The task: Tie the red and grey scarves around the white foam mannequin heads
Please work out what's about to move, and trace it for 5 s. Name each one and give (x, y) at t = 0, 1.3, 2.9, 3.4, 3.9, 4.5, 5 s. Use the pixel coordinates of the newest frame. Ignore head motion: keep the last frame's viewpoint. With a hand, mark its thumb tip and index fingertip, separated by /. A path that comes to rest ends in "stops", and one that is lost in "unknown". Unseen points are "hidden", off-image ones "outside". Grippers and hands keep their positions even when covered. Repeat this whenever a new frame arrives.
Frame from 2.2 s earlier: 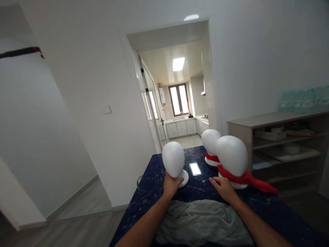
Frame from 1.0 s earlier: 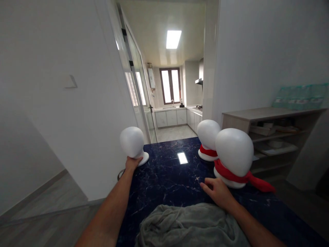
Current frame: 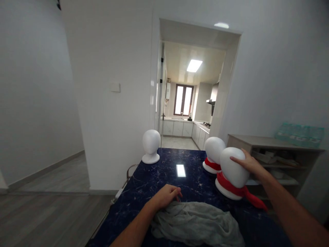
white foam mannequin head: (234, 171) (184, 161) (184, 161) (184, 161) (183, 160) (176, 157) (144, 157)
coral red scarf: (239, 191) (191, 177) (244, 213) (207, 209) (202, 209) stops
left hand: (181, 188)/(182, 198) (178, 195)/(180, 182) (163, 180)/(168, 178) (163, 179)/(167, 177) (177, 185)/(171, 170) (178, 171)/(172, 160) (147, 171)/(143, 165)
right hand: (231, 156)/(241, 149) (192, 178)/(188, 172) (295, 170)/(295, 162) (175, 205)/(169, 203) (236, 181)/(234, 179) (231, 182)/(230, 179) (229, 182)/(229, 179)

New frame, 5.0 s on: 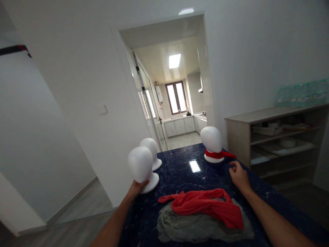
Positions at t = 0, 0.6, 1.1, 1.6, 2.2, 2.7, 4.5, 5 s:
white foam mannequin head: (212, 143) (212, 143) (212, 143) (211, 143) (181, 159) stops
bright red scarf: (218, 155) (218, 155) (218, 155) (218, 155) (196, 172) hidden hidden hidden
left hand: (149, 179)/(144, 175) (151, 196)/(147, 200) (176, 184)/(179, 182) (176, 185)/(179, 186) (181, 190)/(182, 179) (184, 188)/(184, 178) (184, 189)/(185, 178) (178, 187)/(180, 175)
right hand: (231, 168)/(230, 165) (231, 167)/(231, 164) (214, 141)/(221, 131) (205, 137)/(211, 127) (173, 155)/(180, 140) unknown

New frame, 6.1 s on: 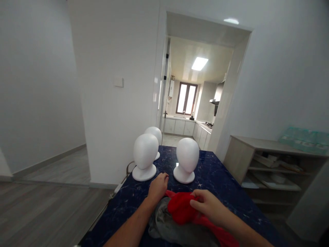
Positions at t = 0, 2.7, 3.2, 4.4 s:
coral red scarf: (211, 226) (211, 226) (222, 226) (169, 157)
bright red scarf: (183, 207) (191, 205) (209, 206) (171, 156)
grey scarf: (172, 228) (172, 228) (196, 234) (173, 158)
left hand: (167, 178)/(169, 178) outside/(158, 221) (197, 230)/(212, 210) (177, 168)/(175, 166)
right hand: (188, 205)/(190, 207) (228, 187)/(227, 189) (228, 188)/(226, 191) (224, 188)/(222, 190)

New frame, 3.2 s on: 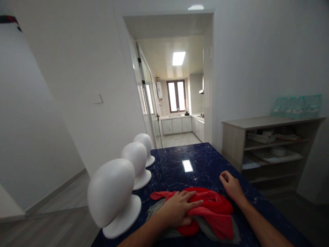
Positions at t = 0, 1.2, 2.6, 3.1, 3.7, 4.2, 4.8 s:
coral red scarf: (211, 217) (160, 160) (155, 161) stops
bright red scarf: (202, 199) (163, 157) (157, 164) stops
grey scarf: (198, 228) (167, 159) (165, 173) stops
left hand: (192, 225)/(204, 202) (171, 168)/(170, 167) unknown
right hand: (221, 176)/(221, 178) (218, 177)/(218, 179) (209, 189)/(207, 180) stops

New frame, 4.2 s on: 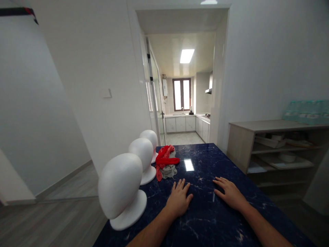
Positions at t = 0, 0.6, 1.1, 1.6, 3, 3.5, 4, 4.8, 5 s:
white foam mannequin head: (121, 189) (121, 189) (124, 188) (128, 193) (192, 167) stops
bright red scarf: (167, 161) (167, 161) (167, 161) (167, 161) (167, 161) (170, 153) (173, 148) (152, 108) hidden
left hand: (193, 194)/(190, 183) (195, 197)/(192, 184) (128, 166)/(120, 153) (139, 172)/(129, 156) (175, 143)/(174, 140) unknown
right hand: (215, 190)/(213, 181) (214, 190)/(213, 181) (214, 189)/(212, 181) (214, 190)/(212, 181) (215, 189)/(212, 181) (215, 188)/(212, 181) (215, 188)/(212, 181) (220, 182)/(218, 178) (229, 172)/(224, 171)

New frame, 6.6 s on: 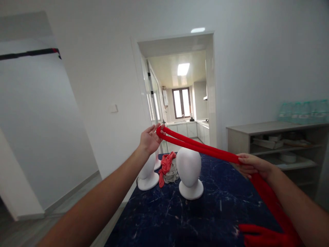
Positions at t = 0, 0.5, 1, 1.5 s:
bright red scarf: (224, 156) (214, 166) (213, 192) (217, 191)
left hand: (156, 127)/(160, 124) (162, 142)/(164, 140) (165, 184)/(167, 178) (175, 194)/(178, 185)
right hand: (237, 159)/(237, 165) (211, 156)/(214, 156) unknown

